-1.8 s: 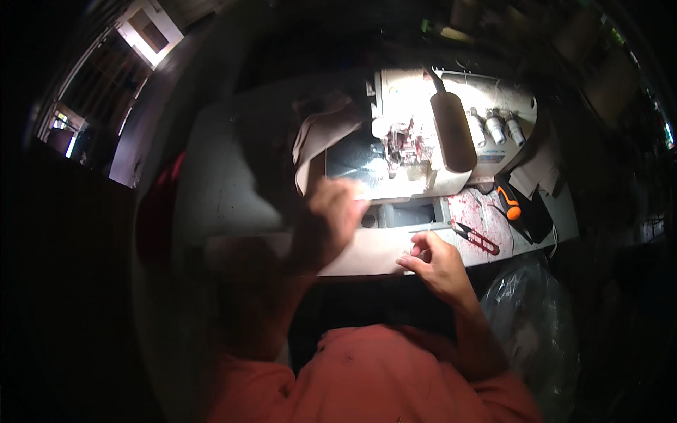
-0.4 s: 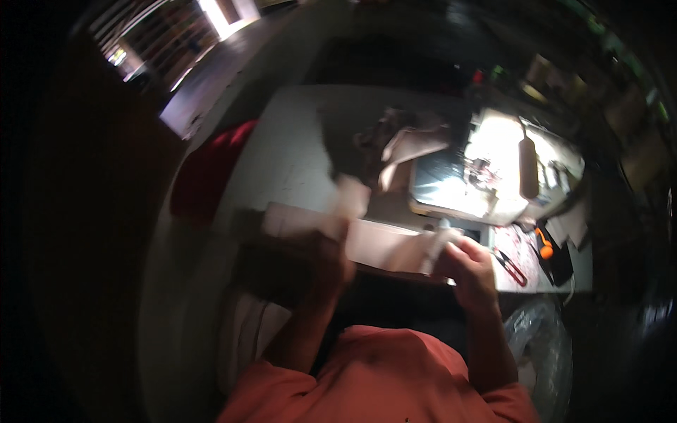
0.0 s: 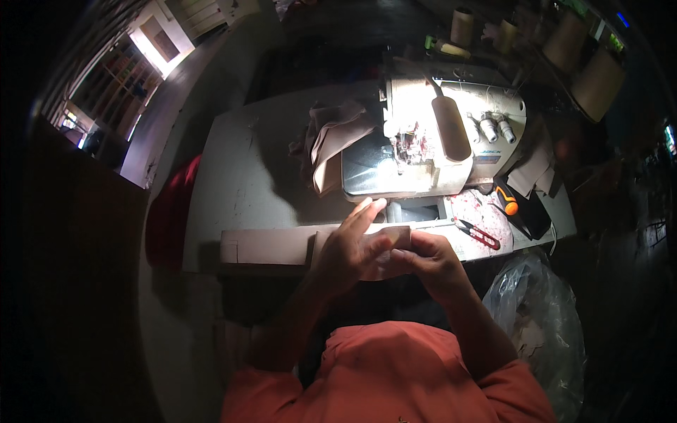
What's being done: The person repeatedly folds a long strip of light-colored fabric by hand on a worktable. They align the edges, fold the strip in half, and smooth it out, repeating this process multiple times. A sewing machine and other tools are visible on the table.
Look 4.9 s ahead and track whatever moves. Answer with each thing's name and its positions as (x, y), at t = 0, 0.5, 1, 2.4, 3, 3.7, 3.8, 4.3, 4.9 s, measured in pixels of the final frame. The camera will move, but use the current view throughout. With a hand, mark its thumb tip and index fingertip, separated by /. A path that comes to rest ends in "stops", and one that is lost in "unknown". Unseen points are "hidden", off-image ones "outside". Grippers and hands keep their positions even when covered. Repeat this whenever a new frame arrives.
pale pink fabric strip: (365, 254) (372, 207) (371, 193) (333, 136) hidden hidden hidden hidden hidden
pale pink fabric strip: (296, 246) (296, 246) (296, 246) (317, 246) (336, 243) (327, 245) (335, 238) (334, 245) (540, 265)
left hand: (394, 244)/(380, 208) (387, 180)/(383, 175) (385, 177)/(388, 169) (401, 233)/(400, 231) (214, 241)/(219, 224) (236, 235)/(233, 236) (247, 236)/(238, 235) (257, 227)/(251, 219) (256, 248)/(254, 234)
right hand: (396, 252)/(385, 246) (397, 218)/(398, 207) (396, 209)/(393, 199) (424, 245)/(424, 230) (441, 229)/(433, 229) (426, 239)/(422, 241) (416, 237)/(412, 242) (407, 246)/(407, 217) (609, 259)/(614, 247)

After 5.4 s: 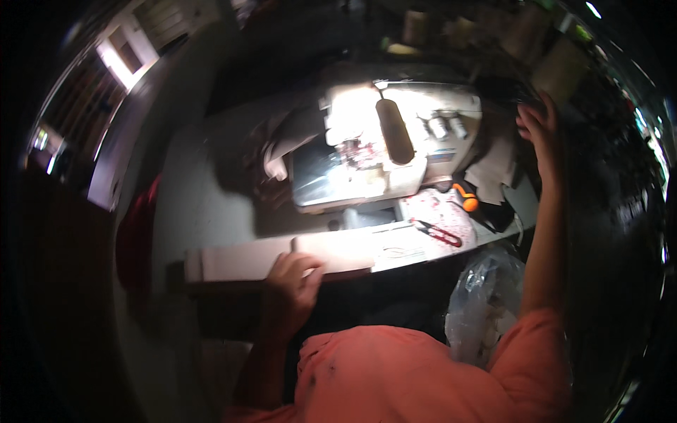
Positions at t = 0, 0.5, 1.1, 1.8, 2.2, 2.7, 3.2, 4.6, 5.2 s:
pale pink fabric strip: (280, 259) (272, 261) (263, 259) (321, 267) (327, 217) (328, 202) (303, 158) (300, 143) (300, 143)
left hand: (318, 274)/(314, 263) (343, 250)/(342, 249) (173, 256)/(179, 237) (343, 242)/(343, 237) (348, 193)/(340, 188) (335, 184)/(340, 176) (322, 174)/(326, 164) (202, 266)/(214, 244) (357, 283)/(333, 234)
right hand: (522, 108)/(537, 95) (370, 249)/(371, 242) (395, 240)/(387, 238) (353, 260)/(344, 254) (353, 226)/(351, 214) (350, 217)/(346, 204) (374, 225)/(366, 214) (375, 249)/(376, 252) (345, 258)/(334, 254)

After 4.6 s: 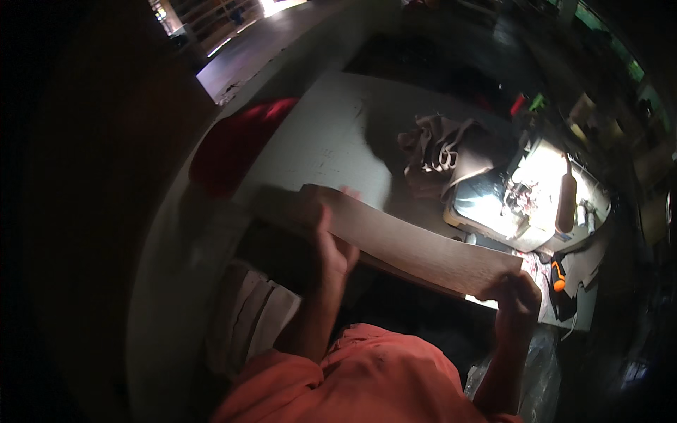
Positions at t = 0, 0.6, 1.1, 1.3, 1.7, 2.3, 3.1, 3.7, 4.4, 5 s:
pale pink fabric strip: (413, 249) (429, 258) (458, 276) (469, 258) (476, 229) (477, 185) (453, 151) stops
pale pink fabric strip: hidden (381, 231) (381, 231) (381, 231) (381, 231) (381, 231) (404, 242) (405, 240) (428, 255) (463, 262)
left hand: (322, 206)/(344, 192) (466, 301)/(478, 250) (486, 264)/(478, 260) (490, 239)/(481, 235) (483, 214)/(489, 213) (480, 199)/(490, 191) (469, 272)/(473, 261) (461, 294)/(470, 269) (461, 283)/(467, 238) (479, 242)/(472, 244)
right hand: (501, 281)/(499, 283) (475, 275)/(463, 267) (478, 285)/(471, 282) (483, 272)/(478, 268) (485, 251)/(488, 240) (491, 246)/(489, 234) (485, 276)/(490, 267) (482, 272)/(490, 273) (480, 261)/(469, 260) (477, 276)/(473, 267)

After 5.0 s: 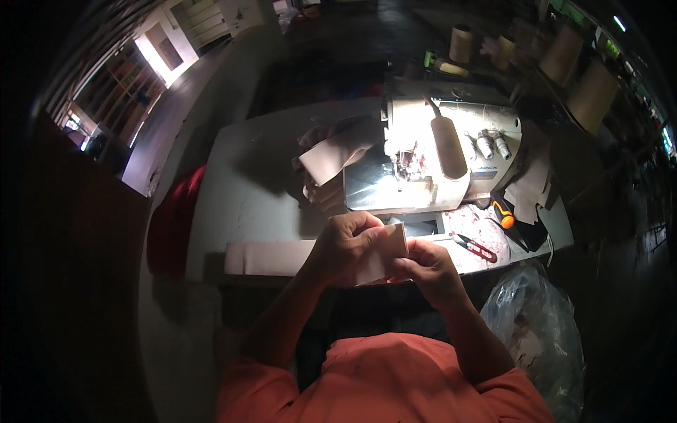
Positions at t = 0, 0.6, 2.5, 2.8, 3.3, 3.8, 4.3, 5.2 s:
pale pink fabric strip: (372, 256) (383, 204) (349, 154) stops
pale pink fabric strip: (296, 259) (296, 259) (314, 259) (304, 257) (293, 258) (320, 252) (362, 261) (380, 214)
left hand: (383, 229)/(380, 233) (389, 195)/(390, 187) (392, 300)/(398, 288) (394, 308)/(399, 301) (402, 281)/(398, 276) (218, 254)/(225, 236) (404, 283)/(387, 233) (394, 206)/(394, 197)
right hand: (397, 260)/(390, 254) (400, 224)/(396, 214) (394, 247)/(399, 244) (363, 232)/(364, 234) (333, 235)/(329, 230) (426, 240)/(422, 242) (404, 254)/(391, 250) (401, 231)/(403, 226)

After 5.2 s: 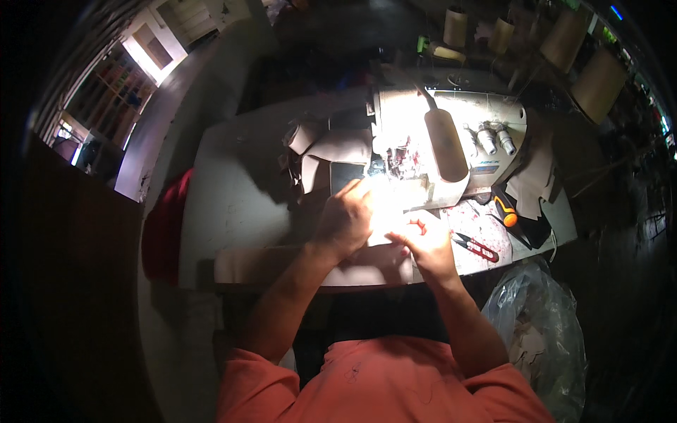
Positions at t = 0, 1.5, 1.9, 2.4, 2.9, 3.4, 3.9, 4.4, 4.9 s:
pale pink fabric strip: (370, 217) (329, 144) stops
pale pink fabric strip: (328, 266) (310, 267) (303, 266) (341, 269) (364, 285) (371, 275) (367, 267) (375, 219) (362, 194)
left hand: (385, 208)/(385, 199) (389, 258)/(387, 249) (282, 282)/(302, 260) (380, 280)/(364, 239) (389, 253)/(394, 240) (382, 250)/(380, 249) (377, 229)/(373, 229) (379, 210)/(383, 201) (370, 200)/(375, 185)
right hand: (393, 235)/(395, 228) (409, 261)/(414, 256) (398, 258)/(398, 256) (394, 255)/(379, 262) (398, 274)/(394, 269) (398, 275)/(397, 270) (392, 268)/(390, 264) (393, 236)/(397, 221) (390, 222)/(384, 213)

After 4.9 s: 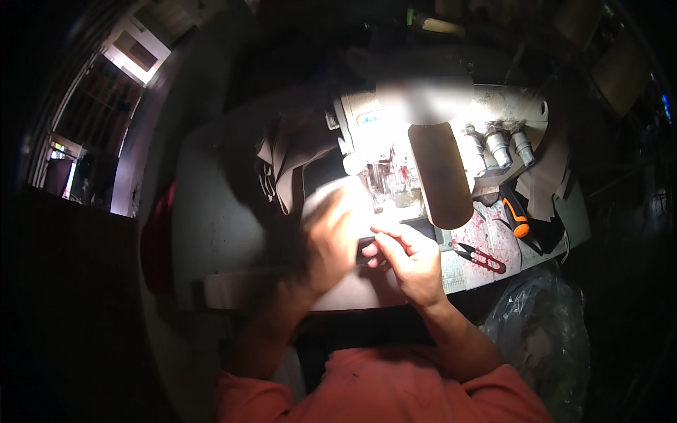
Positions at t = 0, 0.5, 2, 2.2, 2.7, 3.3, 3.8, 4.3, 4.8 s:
pale pink fabric strip: (344, 211) (287, 169) (276, 167) (276, 167) (276, 167) (276, 167) (276, 167) hidden hidden
pale pink fabric strip: (328, 291) (328, 291) (283, 294) (316, 301) (344, 313) (359, 236) (350, 221) (302, 150) (305, 162)
pale pink fabric strip: hidden hidden hidden (312, 295) (312, 295) (312, 295) (312, 295) (312, 295) (296, 289)
left hand: (353, 218)/(358, 200) (276, 131)/(269, 120) (208, 288)/(211, 265) (342, 305)/(322, 273) (369, 286)/(370, 271) (367, 229)/(371, 215) (357, 215)/(361, 207) (308, 144)/(311, 130) (393, 270)/(383, 261)
right hand: (379, 242)/(372, 230) (435, 378)/(410, 373) (398, 278)/(391, 274) (373, 282)/(357, 281) (380, 307)/(376, 295) (382, 254)/(390, 231) (378, 241)/(370, 226) (412, 263)/(413, 253) (419, 272)/(424, 272)

